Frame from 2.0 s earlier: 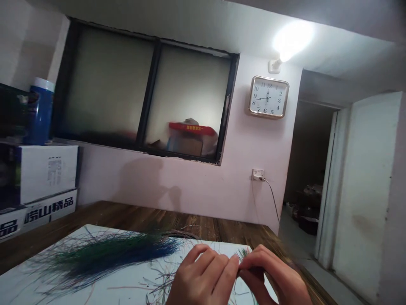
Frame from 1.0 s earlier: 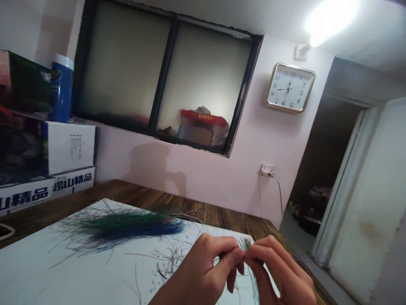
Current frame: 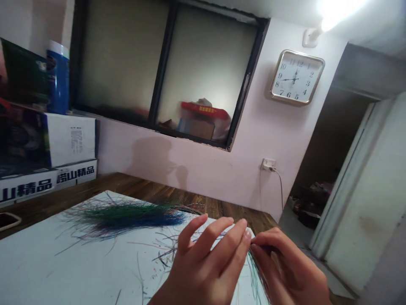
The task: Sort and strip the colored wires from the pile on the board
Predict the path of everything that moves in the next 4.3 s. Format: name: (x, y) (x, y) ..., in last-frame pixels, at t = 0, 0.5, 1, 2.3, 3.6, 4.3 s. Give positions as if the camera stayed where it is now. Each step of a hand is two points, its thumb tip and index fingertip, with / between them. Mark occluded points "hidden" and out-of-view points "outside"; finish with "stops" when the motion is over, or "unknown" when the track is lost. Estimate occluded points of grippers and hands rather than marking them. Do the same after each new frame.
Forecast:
thin blue wire strands: (251, 243) (247, 248) (242, 249) (240, 254) (241, 250) (250, 245)
left hand: (241, 253)/(255, 241) (232, 249)/(246, 246) (228, 246)/(239, 256) (231, 254)/(241, 266) (238, 249)/(242, 254) (234, 268)/(255, 255)
right hand: (255, 250)/(254, 252) (251, 248)/(248, 258) (249, 250)/(244, 258) (245, 249)/(245, 262) (251, 251)/(248, 260) (251, 247)/(247, 260)

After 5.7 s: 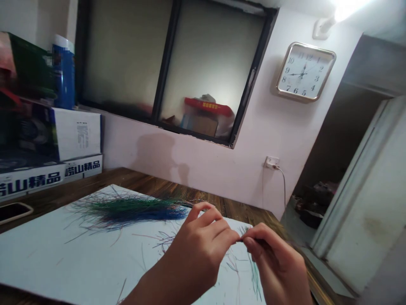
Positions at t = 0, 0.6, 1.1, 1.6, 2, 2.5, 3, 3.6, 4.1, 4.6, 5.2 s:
thin blue wire strands: (241, 240) (243, 239) (243, 238) (245, 239) (243, 243) (248, 250) (245, 257) (244, 255) (247, 255) (247, 253) (243, 239)
left hand: (224, 233)/(240, 245) (232, 235)/(243, 241) (235, 235)/(242, 236) (233, 243)/(245, 236) (233, 240)/(242, 240) (243, 247)/(250, 261) (241, 259)/(241, 270) (241, 244)/(247, 254) (233, 238)/(247, 251) (234, 238)/(248, 249) (235, 233)/(239, 236)
right hand: (247, 241)/(243, 252) (245, 236)/(243, 251) (246, 234)/(244, 251) (246, 238)/(244, 251) (245, 240)/(244, 252) (255, 246)/(252, 258) (252, 254)/(250, 269) (243, 256)/(247, 259) (247, 252)/(251, 262) (248, 249)/(253, 260) (260, 246)/(254, 248)

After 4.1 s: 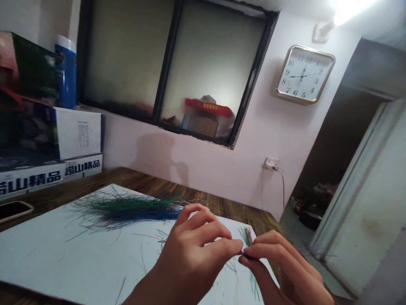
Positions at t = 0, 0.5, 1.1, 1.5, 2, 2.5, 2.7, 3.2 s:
thin blue wire strands: (245, 254) (245, 252) (242, 239) (248, 242) (244, 238) (240, 236) (242, 231) (247, 228)
left hand: (232, 238)/(245, 250) (232, 238)/(246, 248) (234, 233)/(237, 236) (232, 234)/(246, 248) (227, 230)/(242, 243) (219, 218)/(232, 230) (219, 219)/(230, 227) (214, 218)/(229, 228)
right hand: (245, 252)/(249, 262) (245, 249)/(250, 259) (258, 246)/(252, 248) (266, 238)/(261, 243) (260, 236)/(254, 236) (254, 242)/(247, 244) (259, 240)/(258, 237) (278, 238)/(271, 238)

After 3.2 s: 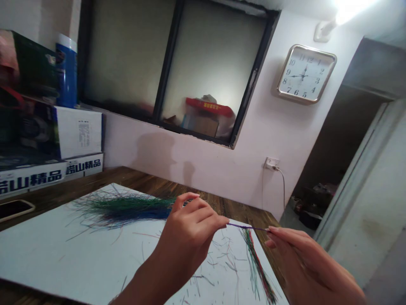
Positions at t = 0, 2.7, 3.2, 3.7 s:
bundle of multicolored wires: (258, 265) (258, 265) (254, 223) (254, 221)
right hand: (280, 237)/(273, 237) (249, 242)/(253, 239) (247, 242)/(252, 238) (248, 237)/(251, 238)

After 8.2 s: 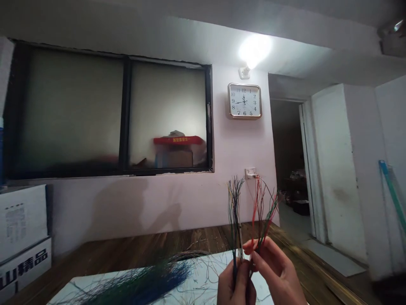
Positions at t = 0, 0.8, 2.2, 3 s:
bundle of multicolored wires: (246, 237) (243, 243) (249, 246) (265, 252)
left hand: (249, 262)/(255, 276) (242, 258)/(252, 273) (248, 265)/(251, 281) (258, 272)/(262, 286)
right hand: (251, 253)/(249, 250) (253, 254)/(252, 249) (273, 253)/(262, 243) (264, 246)/(266, 247)

